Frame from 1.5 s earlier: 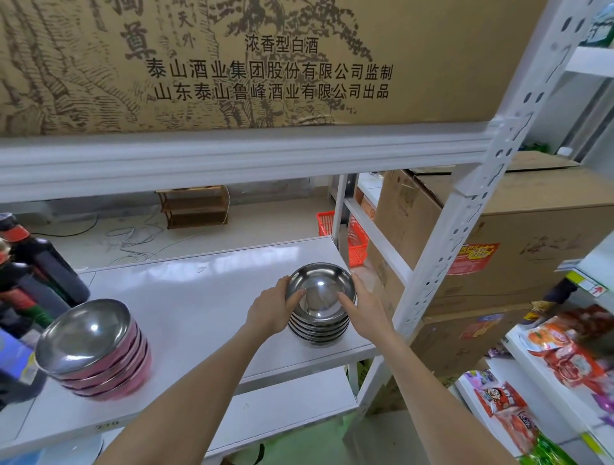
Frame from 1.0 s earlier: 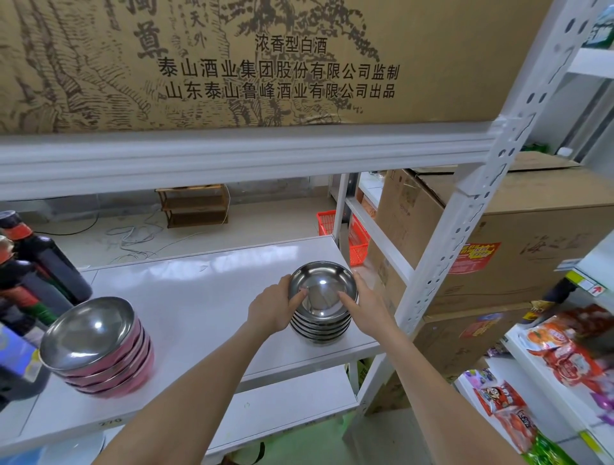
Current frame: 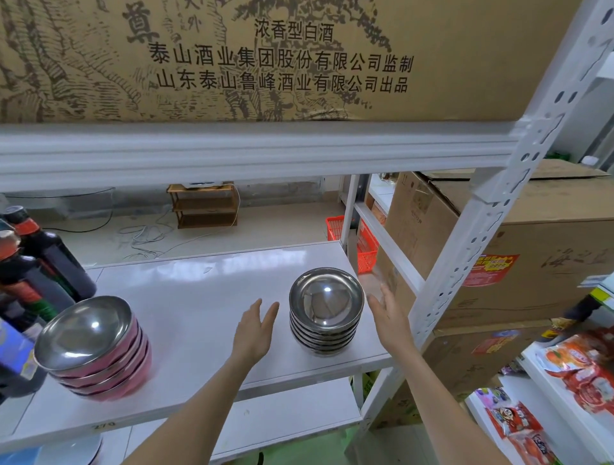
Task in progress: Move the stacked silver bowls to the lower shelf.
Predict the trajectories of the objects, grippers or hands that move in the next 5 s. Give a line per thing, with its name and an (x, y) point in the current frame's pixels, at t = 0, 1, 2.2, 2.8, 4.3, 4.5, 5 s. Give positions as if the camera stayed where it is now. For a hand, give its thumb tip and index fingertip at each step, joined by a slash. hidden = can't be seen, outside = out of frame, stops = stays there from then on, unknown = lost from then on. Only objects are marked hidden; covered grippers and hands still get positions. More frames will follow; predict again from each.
stack of silver bowls: (325, 309) (327, 313) (309, 326) (274, 459) (273, 420) (277, 407) (280, 396)
left hand: (275, 304)/(260, 298) (289, 307)/(308, 310) (262, 320)/(281, 319) (212, 452)/(237, 430) (249, 424)/(256, 420) (255, 411)/(261, 409) (261, 399)/(265, 397)
right hand: (368, 292)/(378, 281) (363, 305)/(351, 298) (350, 322)/(336, 310) outside/(310, 431) (294, 418)/(288, 404) (298, 402)/(292, 391) (299, 390)/(292, 381)

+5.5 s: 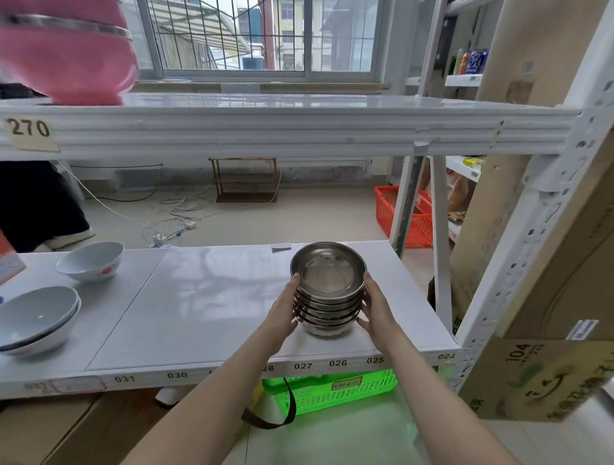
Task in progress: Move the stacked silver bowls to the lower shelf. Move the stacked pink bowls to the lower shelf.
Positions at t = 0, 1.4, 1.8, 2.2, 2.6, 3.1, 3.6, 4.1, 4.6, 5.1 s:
stack of silver bowls: (328, 288) (309, 281) stops
stack of pink bowls: (67, 43) (67, 43) (67, 43) (67, 43) (67, 43) (90, 38) (94, 34) (95, 30) outside outside
left hand: (300, 274)/(302, 281) (58, 72)/(70, 49) unknown
right hand: (361, 273)/(351, 275) (273, 100)/(349, 66) outside outside outside outside outside outside outside outside

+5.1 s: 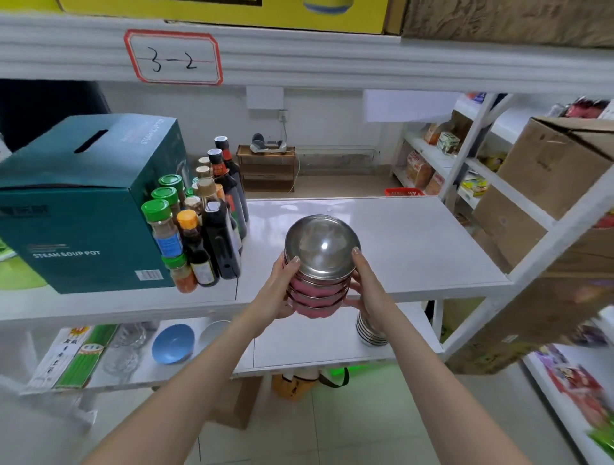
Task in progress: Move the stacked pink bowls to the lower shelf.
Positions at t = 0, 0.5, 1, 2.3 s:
stack of pink bowls: (320, 265) (375, 312) (360, 346) (332, 325)
left hand: (299, 256)/(303, 251) (365, 311)/(354, 297) (351, 341)/(345, 331) (324, 323)/(323, 320)
right hand: (350, 249)/(335, 249) (406, 295)/(379, 294) (384, 335)/(366, 330) (345, 316)/(339, 312)

